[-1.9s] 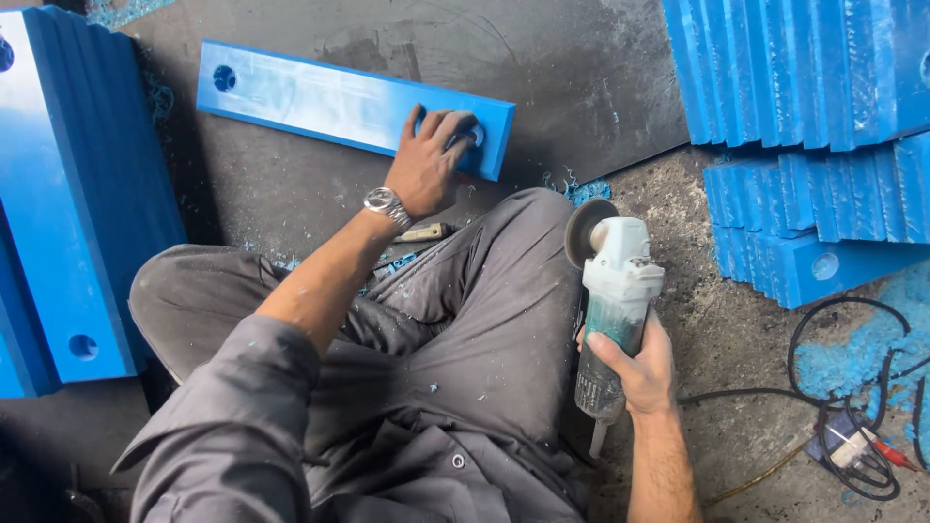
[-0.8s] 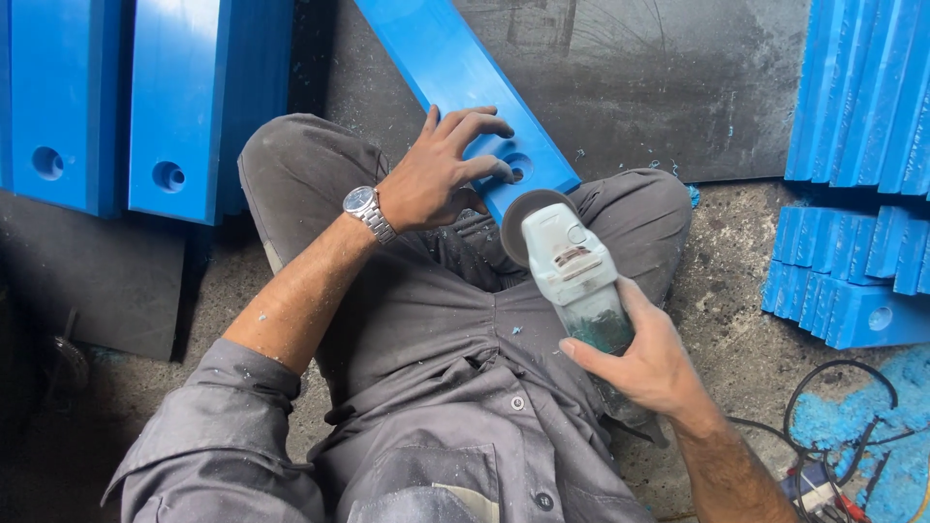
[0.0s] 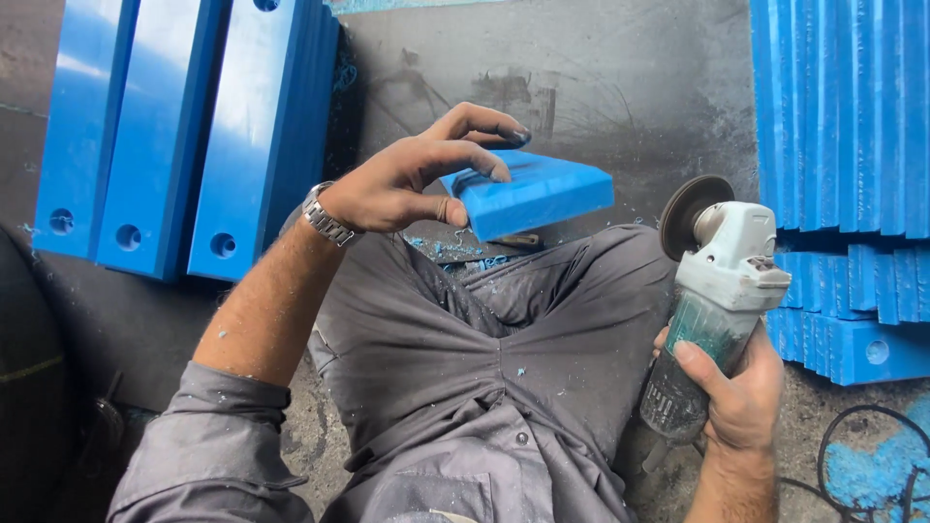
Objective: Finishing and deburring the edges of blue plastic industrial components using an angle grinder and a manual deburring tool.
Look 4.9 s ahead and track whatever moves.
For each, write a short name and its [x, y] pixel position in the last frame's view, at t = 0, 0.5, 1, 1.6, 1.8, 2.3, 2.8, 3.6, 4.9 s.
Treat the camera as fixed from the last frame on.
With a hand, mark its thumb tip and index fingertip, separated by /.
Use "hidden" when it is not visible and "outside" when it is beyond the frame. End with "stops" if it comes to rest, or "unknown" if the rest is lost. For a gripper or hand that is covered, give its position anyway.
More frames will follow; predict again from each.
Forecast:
blue plastic plate with two holes: [526, 189] [558, 200] [576, 244] [621, 225] [619, 210] [579, 253] [565, 255] [457, 182] [458, 180]
angle grinder: [712, 305] [727, 336] [720, 390] [706, 381] [706, 382] [700, 387] [695, 384] [612, 287] [612, 287]
gray manual deburring tool: [514, 240] hidden hidden hidden hidden hidden hidden hidden [571, 183]
left hand: [462, 236]/[506, 189] [548, 233]/[572, 172] [572, 297]/[562, 264] [623, 264]/[682, 183] [624, 247]/[675, 220] [577, 305]/[616, 269] [526, 272]/[588, 219] [455, 217]/[477, 156] [494, 216]/[496, 147]
right hand: [680, 347]/[703, 296] [697, 366]/[692, 329] [657, 411]/[706, 386] [642, 399]/[686, 381] [639, 403]/[679, 383] [640, 416]/[670, 389] [639, 422]/[679, 410] [478, 255]/[474, 242] [572, 200]/[581, 200]

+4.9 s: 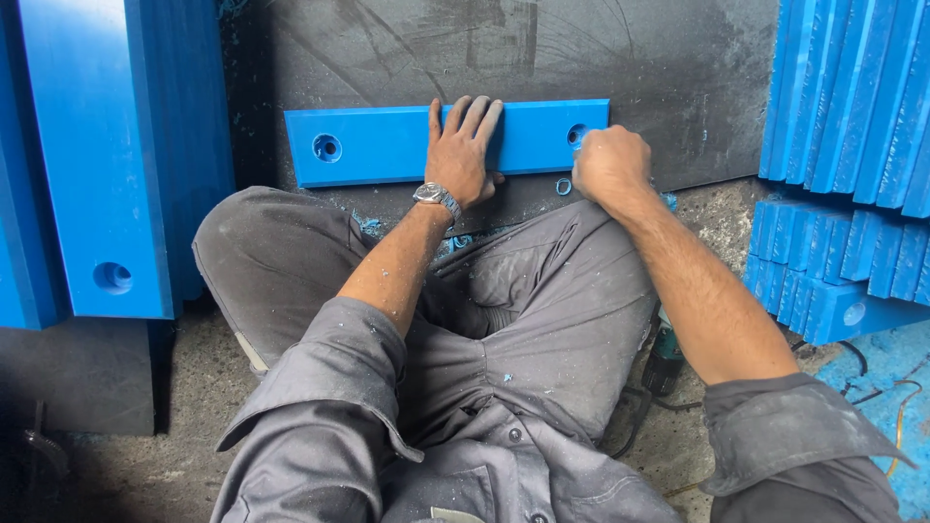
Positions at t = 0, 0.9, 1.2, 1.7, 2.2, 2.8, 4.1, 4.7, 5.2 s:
blue plastic plate with two holes: [448, 142] [464, 158] [573, 173] [580, 165] [534, 173] [516, 173] [563, 180] [595, 255] outside
gray manual deburring tool: [593, 151] [654, 201] [641, 208] [648, 181] [494, 164] [494, 162] [572, 191] [598, 241] [516, 295]
left hand: [493, 184]/[497, 98] [464, 193]/[500, 108] [567, 179]/[594, 141] [522, 171]/[535, 148] [435, 190]/[437, 110] [440, 187]/[436, 109] [452, 133]/[440, 133] [470, 232]/[492, 148] [464, 464]/[434, 453]
right hand: [582, 159]/[591, 158] [636, 213]/[658, 198] [624, 209]/[645, 201] [631, 183]/[655, 178] [486, 175]/[490, 155] [479, 161]/[500, 163] [570, 202]/[577, 193] [596, 232]/[589, 239] [494, 280]/[484, 266]

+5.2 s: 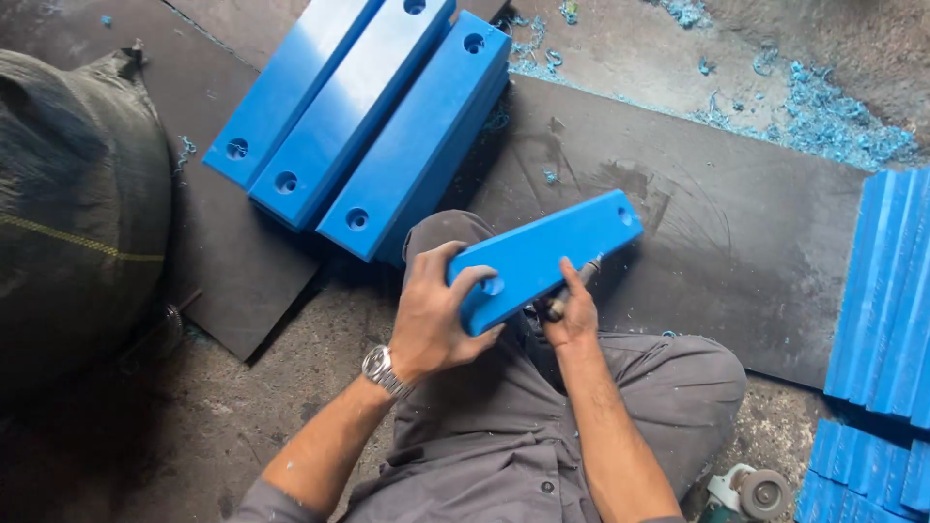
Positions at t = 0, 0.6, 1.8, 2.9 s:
blue plastic plate with two holes: [549, 257] [368, 169] [605, 148] hidden
gray manual deburring tool: [574, 286] [442, 191] hidden outside
left hand: [496, 332]/[497, 276] [374, 266]/[333, 245] [634, 387]/[644, 381] [614, 251]/[610, 242]
right hand: [565, 258]/[558, 254] [421, 196]/[428, 201] [616, 403]/[679, 358] [608, 503]/[597, 512]

